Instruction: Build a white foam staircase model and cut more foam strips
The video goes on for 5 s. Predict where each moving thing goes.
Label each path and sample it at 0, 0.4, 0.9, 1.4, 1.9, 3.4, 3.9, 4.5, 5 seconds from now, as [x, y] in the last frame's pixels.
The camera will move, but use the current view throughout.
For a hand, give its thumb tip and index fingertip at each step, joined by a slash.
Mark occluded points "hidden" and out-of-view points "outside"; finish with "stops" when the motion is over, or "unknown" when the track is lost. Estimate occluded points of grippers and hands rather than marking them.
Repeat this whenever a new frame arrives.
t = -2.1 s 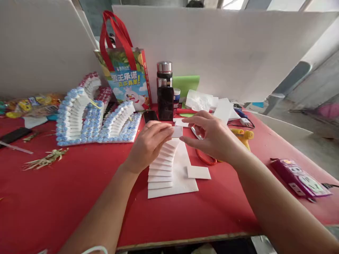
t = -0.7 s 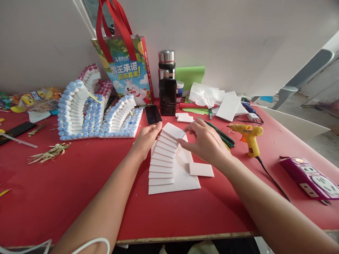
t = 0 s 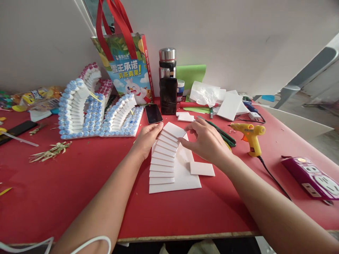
left hand: [166, 122]/[166, 131] [167, 122]/[165, 131] [168, 123]/[165, 132] [168, 125]/[165, 132] [169, 125]/[165, 131] [170, 126]/[168, 133] [166, 121]/[168, 131] [175, 129]/[172, 131] [174, 127]/[172, 131]
right hand: [181, 139]/[188, 134] [181, 139]/[187, 135] [182, 136]/[190, 131] [182, 132]/[186, 140] [181, 134]/[188, 140] [180, 134]/[187, 141] [175, 136]/[184, 140] [173, 136]/[187, 139] [183, 130]/[195, 140]

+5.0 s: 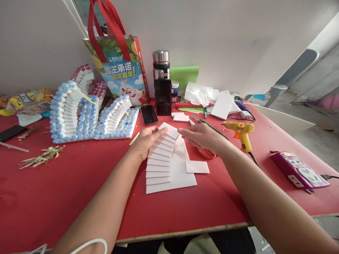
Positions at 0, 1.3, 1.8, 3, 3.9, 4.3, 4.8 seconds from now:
small white foam strip: [197, 167] [185, 145] [165, 128] [166, 126] [166, 128] [165, 125] [163, 123]
yellow hot glue gun: [242, 132] [242, 132] [242, 132] [202, 120] [201, 121] [200, 123] [197, 124]
left hand: [169, 128]/[168, 131] [178, 141]/[188, 125] [157, 118]/[166, 105] [161, 125]/[170, 121] [161, 125]/[170, 122] [160, 125]/[167, 120] [159, 124]/[165, 119]
right hand: [178, 129]/[190, 139] [192, 137]/[176, 144] [241, 141]/[253, 145] [195, 126]/[192, 137] [192, 128]/[192, 141] [189, 130]/[194, 145] [188, 132]/[194, 146]

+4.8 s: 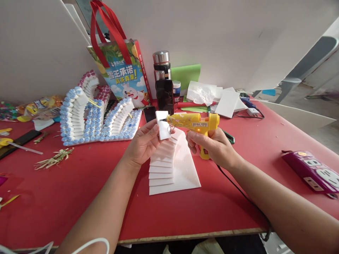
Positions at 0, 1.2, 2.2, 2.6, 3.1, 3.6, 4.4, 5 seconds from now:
small white foam strip: [163, 125] [154, 120] [164, 128] [166, 130] [166, 130] [166, 130] [163, 127] [160, 124]
yellow hot glue gun: [198, 125] [192, 133] [204, 124] [203, 125] [203, 125] [203, 125] [199, 127] [195, 131]
left hand: [160, 126]/[166, 120] [152, 120]/[158, 116] [159, 128]/[167, 122] [161, 130]/[167, 123] [161, 131]/[167, 123] [162, 132]/[169, 124] [159, 129]/[165, 121] [155, 125]/[158, 118]
right hand: [189, 133]/[195, 148] [185, 141]/[196, 156] [195, 131]/[194, 144] [193, 132]/[199, 147] [193, 131]/[199, 146] [192, 132]/[200, 146] [191, 133]/[200, 147] [187, 137]/[193, 148]

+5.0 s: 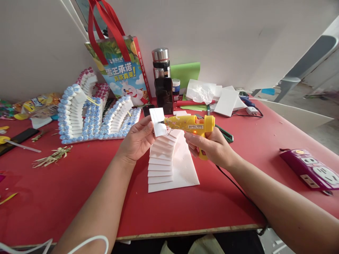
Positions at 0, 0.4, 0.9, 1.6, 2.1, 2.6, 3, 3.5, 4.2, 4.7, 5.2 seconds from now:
small white foam strip: [158, 122] [155, 119] [152, 118] [149, 116] [148, 115] [151, 118] [155, 118] [176, 129] [179, 116] [172, 124] [172, 124]
yellow hot glue gun: [194, 128] [191, 131] [190, 132] [183, 141] [236, 120] [250, 129] stops
left hand: [154, 122]/[157, 115] [151, 120]/[155, 113] [149, 119]/[153, 112] [147, 115]/[151, 108] [145, 115]/[149, 107] [148, 118]/[153, 110] [150, 121]/[157, 113] [169, 137]/[179, 125] [157, 110]/[161, 122] [161, 116]/[164, 128] [163, 115]/[166, 127]
right hand: [186, 134]/[191, 146] [185, 138]/[198, 152] [183, 140]/[197, 155] [179, 150]/[192, 161] [223, 123]/[219, 135] [238, 132]/[250, 143] [252, 149]/[264, 150] [187, 135]/[184, 120] [185, 127]/[190, 123] [179, 133]/[183, 126] [179, 133]/[184, 127]

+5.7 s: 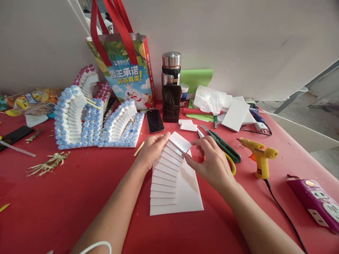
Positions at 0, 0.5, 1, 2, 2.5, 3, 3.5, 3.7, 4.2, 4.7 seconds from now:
right hand: [187, 154]/[192, 146] [187, 153]/[192, 146] [193, 143]/[196, 153] [188, 146]/[195, 154] [189, 146]/[197, 156] [188, 147]/[196, 156] [188, 147]/[196, 156] [188, 147]/[196, 156] [186, 149]/[193, 156] [185, 149]/[193, 158]

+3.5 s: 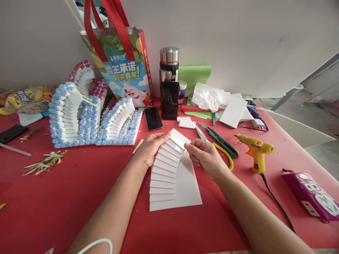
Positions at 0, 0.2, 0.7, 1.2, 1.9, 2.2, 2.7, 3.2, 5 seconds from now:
small white foam strip: [180, 139] [179, 139] [179, 139] [180, 139] [179, 138] [179, 138] [180, 138] [184, 151] [211, 162]
white foam staircase model: [173, 173] [173, 173] [173, 173] [173, 173] [173, 173] [173, 173] [178, 170] [173, 182] [194, 192]
left hand: [173, 133]/[172, 140] [169, 128]/[171, 141] [173, 133]/[172, 140] [174, 134]/[173, 141] [171, 130]/[171, 134] [171, 133]/[159, 122] [186, 183]/[157, 154] [164, 186]/[150, 155] [182, 188]/[181, 141]
right hand: [187, 144]/[194, 152] [187, 143]/[195, 152] [184, 145]/[192, 152] [183, 145]/[191, 154] [191, 137]/[194, 151] [202, 133]/[192, 139] [188, 145]/[182, 139] [200, 143]/[192, 145] unknown

